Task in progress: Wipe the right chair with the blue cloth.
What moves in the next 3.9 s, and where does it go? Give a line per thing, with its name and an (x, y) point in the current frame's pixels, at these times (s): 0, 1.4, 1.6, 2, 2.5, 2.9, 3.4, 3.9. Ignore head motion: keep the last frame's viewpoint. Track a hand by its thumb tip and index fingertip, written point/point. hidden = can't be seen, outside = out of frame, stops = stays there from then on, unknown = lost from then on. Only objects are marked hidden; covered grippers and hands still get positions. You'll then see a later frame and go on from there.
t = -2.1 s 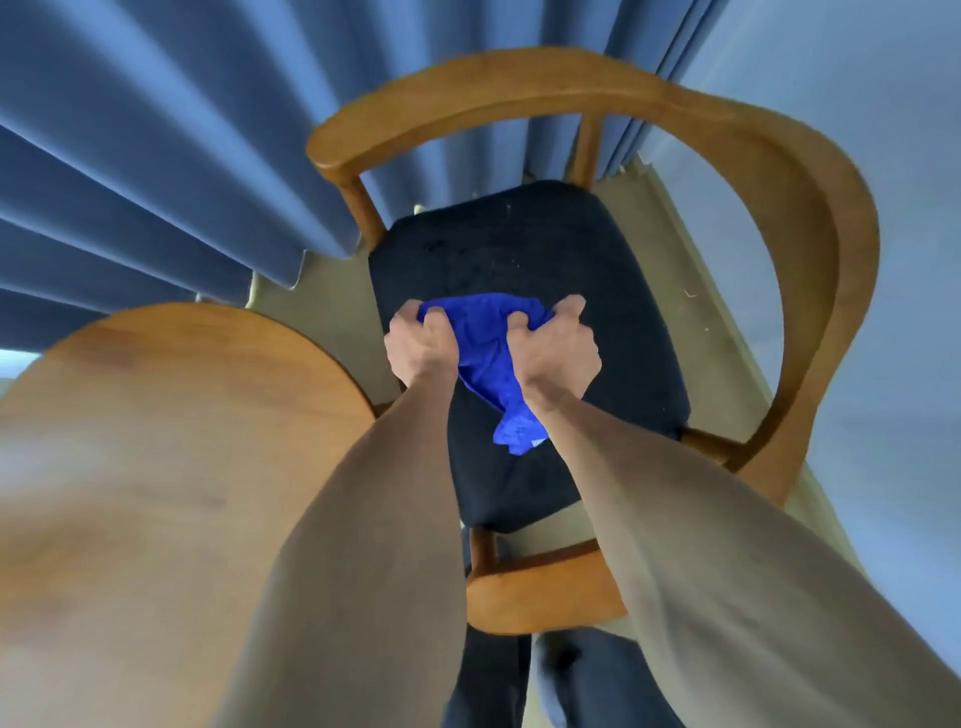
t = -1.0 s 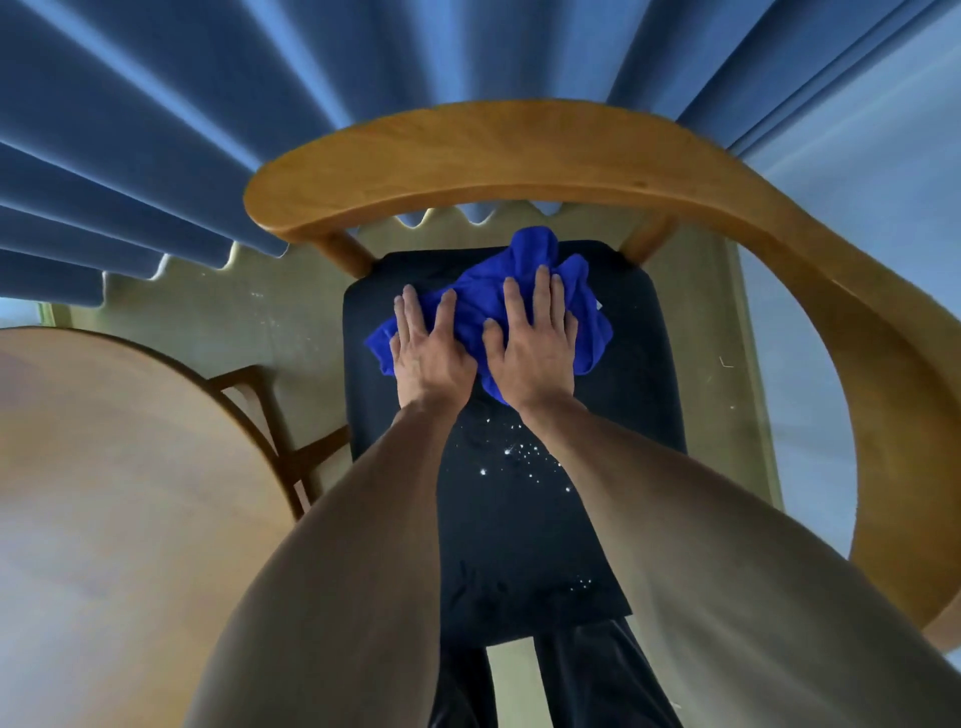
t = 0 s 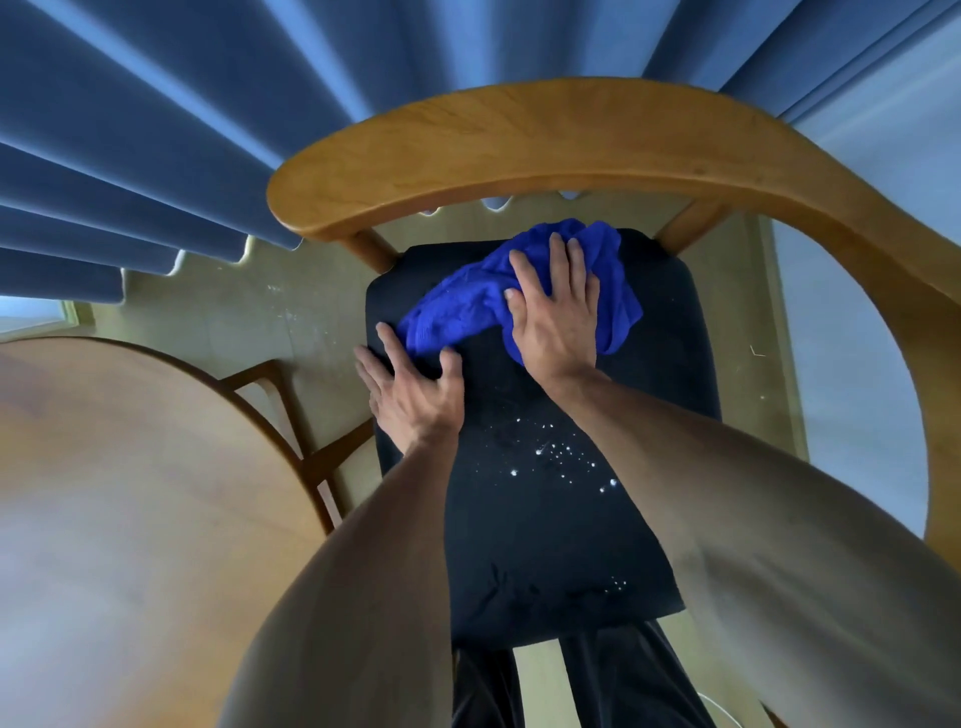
blue cloth: (518, 293) (449, 273) (460, 253) (554, 258) (646, 297) (662, 327) (499, 409) (509, 430)
left hand: (443, 352)/(378, 325) (440, 372)/(377, 339) (444, 366)/(378, 341) (440, 375)/(385, 358) (441, 390)/(392, 370) (423, 410)/(390, 379) (388, 490)/(368, 449) (395, 486)/(373, 452)
right hand: (515, 290)/(523, 256) (397, 253)/(402, 229) (462, 257)/(464, 219) (549, 274)/(560, 226) (643, 326)/(679, 276) (658, 367)/(682, 312) (460, 465)/(483, 413) (535, 475)/(519, 422)

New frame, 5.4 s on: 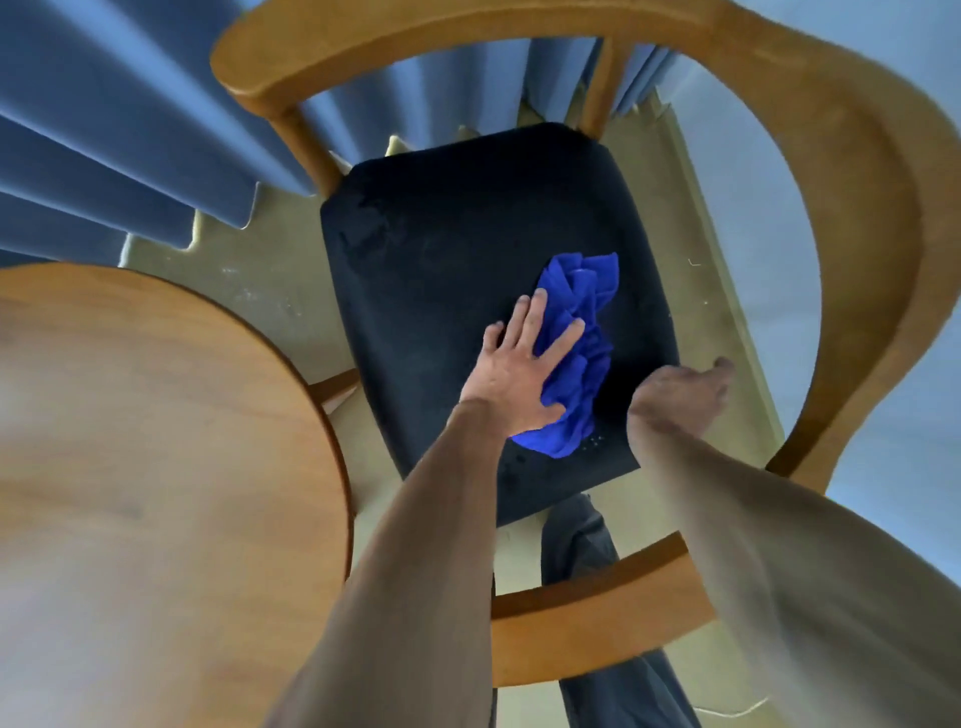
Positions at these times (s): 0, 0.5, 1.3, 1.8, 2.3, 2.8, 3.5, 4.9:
blue cloth: (571, 348) (581, 332) (637, 306) (598, 188) (616, 198) (655, 299) (652, 365) (413, 226)
left hand: (562, 405)/(572, 319) (595, 368)/(609, 334) (507, 286)/(480, 235) (522, 260)/(501, 172) (503, 255)/(499, 169) (499, 258)/(507, 180) (517, 339)/(545, 269) (449, 269)/(396, 214)

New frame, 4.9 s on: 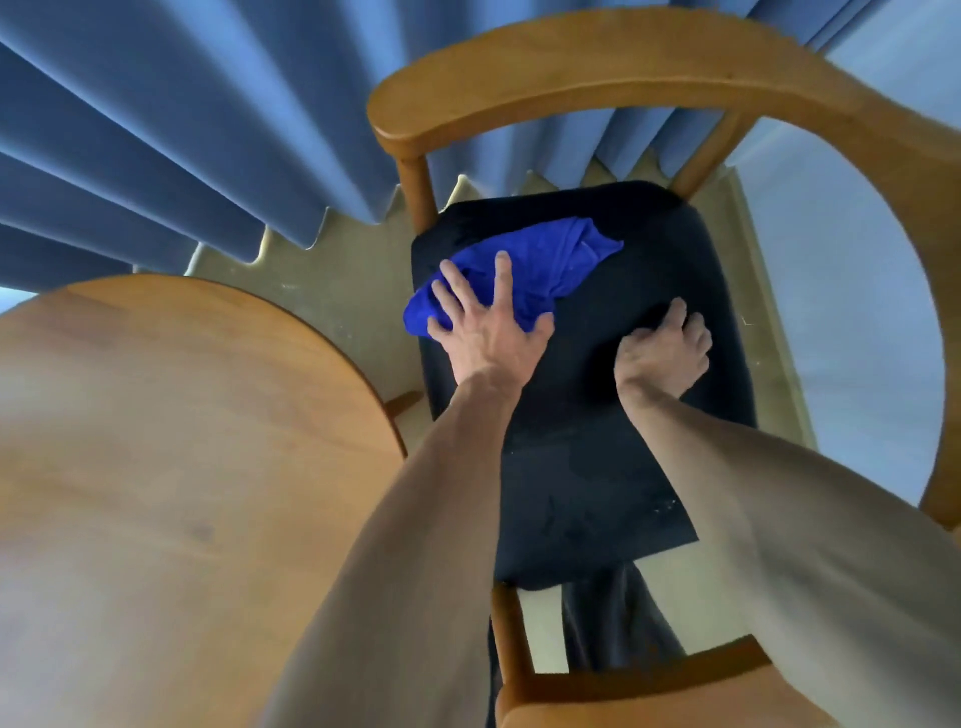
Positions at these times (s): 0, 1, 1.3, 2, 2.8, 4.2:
blue cloth: (514, 270) (478, 237) (439, 241) (539, 358) (516, 395) (471, 371)
left hand: (544, 315)/(497, 257) (473, 264)/(460, 231) (454, 262)/(436, 238) (559, 404)/(562, 367) (503, 439)/(504, 399) (454, 427)/(450, 378)
right hand: (652, 338)/(680, 307) (597, 306)/(612, 257) (595, 308)/(613, 260) (640, 314)/(626, 277) (674, 403)/(681, 381) (634, 440)/(646, 403)

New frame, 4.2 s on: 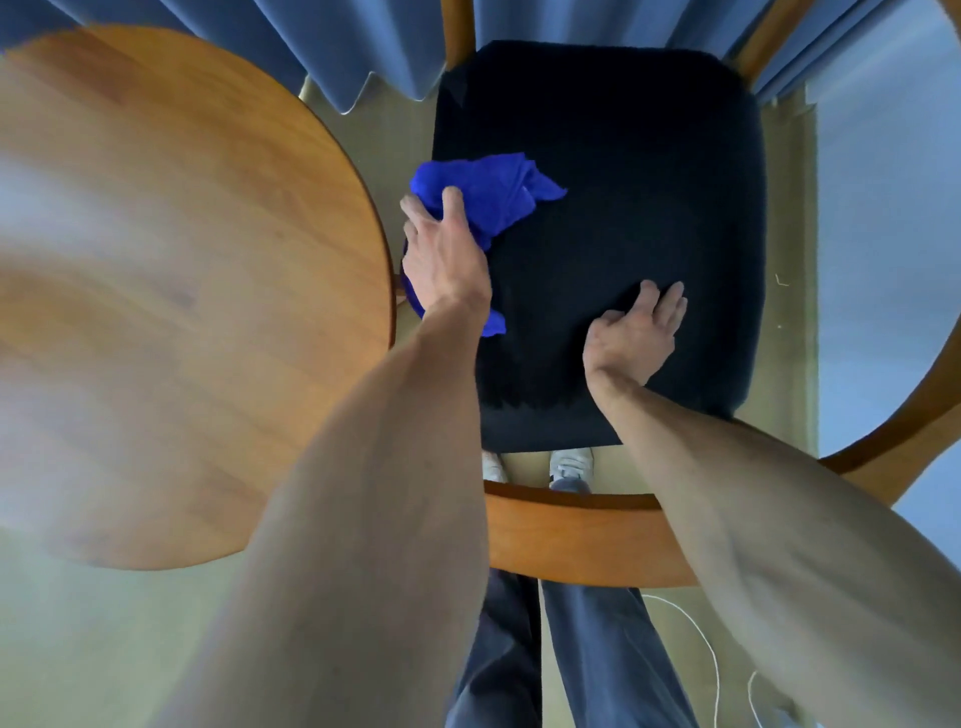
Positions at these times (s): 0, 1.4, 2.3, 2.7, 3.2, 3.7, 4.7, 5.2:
blue cloth: (473, 210) (580, 331) (578, 326) (578, 326) (578, 326) (592, 366) (539, 413) (524, 393)
left hand: (444, 257)/(449, 206) (578, 285)/(561, 282) (487, 520)/(473, 480) (482, 656)/(460, 630) (495, 565)/(483, 547) (478, 474)/(463, 461) (474, 476)/(446, 459) (482, 462)/(432, 436)
right hand: (624, 320)/(646, 288) (683, 313)/(680, 288) (715, 523)/(721, 487) (617, 660)/(625, 632) (592, 530)/(604, 497) (542, 392)/(548, 379) (542, 451)/(543, 434) (489, 434)/(521, 405)

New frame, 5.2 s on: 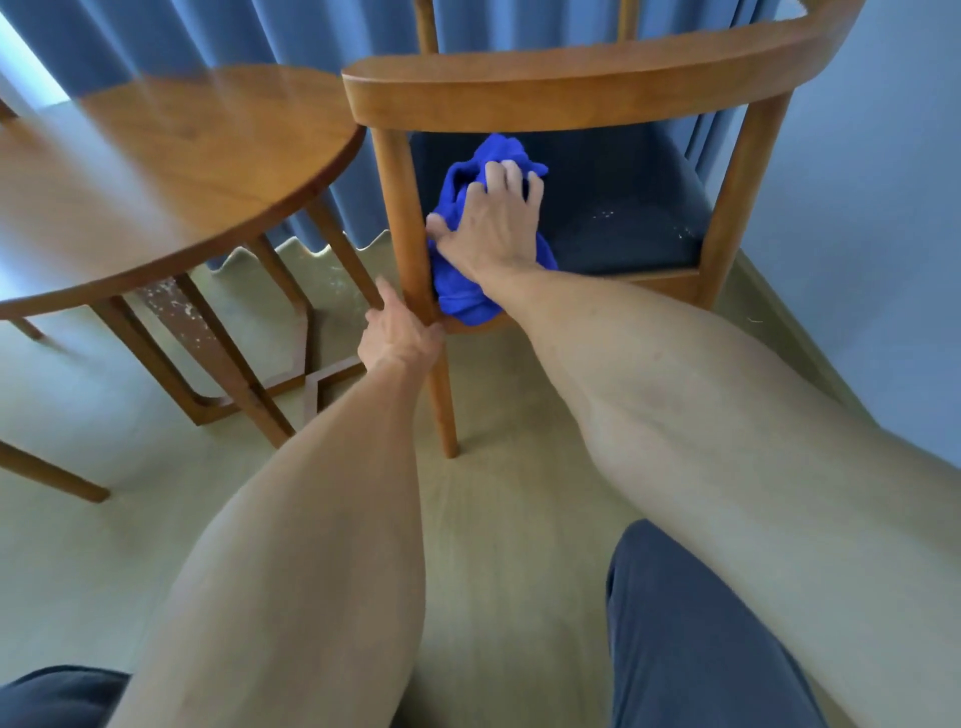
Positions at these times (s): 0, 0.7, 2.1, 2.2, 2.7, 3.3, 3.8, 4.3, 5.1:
blue cloth: (483, 228) (612, 217) (659, 213) (656, 213) (640, 218) (488, 244) (600, 232) (657, 232) (637, 248)
left hand: (443, 325)/(385, 287) (505, 280)/(483, 221) (480, 302)/(476, 229) (480, 301)/(476, 229) (404, 348)/(360, 316) (443, 387)/(409, 378) (497, 303)/(484, 264) (443, 341)/(423, 319) (456, 354)/(439, 339)
right hand: (441, 214)/(476, 206) (622, 232)/(607, 211) (668, 211)/(677, 162) (661, 218)/(680, 163) (636, 195)/(660, 166) (487, 284)/(481, 219) (636, 246)/(619, 230) (641, 268)/(678, 193) (627, 269)/(621, 233)

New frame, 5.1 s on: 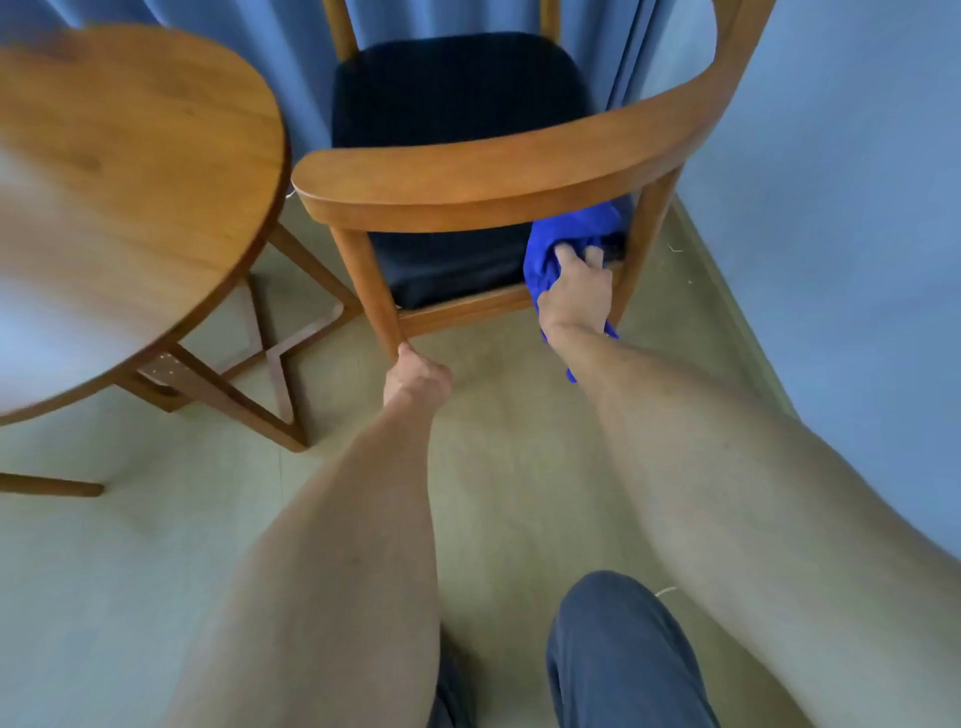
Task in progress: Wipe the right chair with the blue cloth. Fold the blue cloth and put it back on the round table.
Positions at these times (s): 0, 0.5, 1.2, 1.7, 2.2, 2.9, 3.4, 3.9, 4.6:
blue cloth: (568, 263) (361, 402) outside outside outside outside outside outside outside
left hand: (424, 372)/(405, 351) (303, 382)/(314, 398) outside unknown
right hand: (559, 288)/(554, 251) (336, 319)/(356, 328) outside unknown

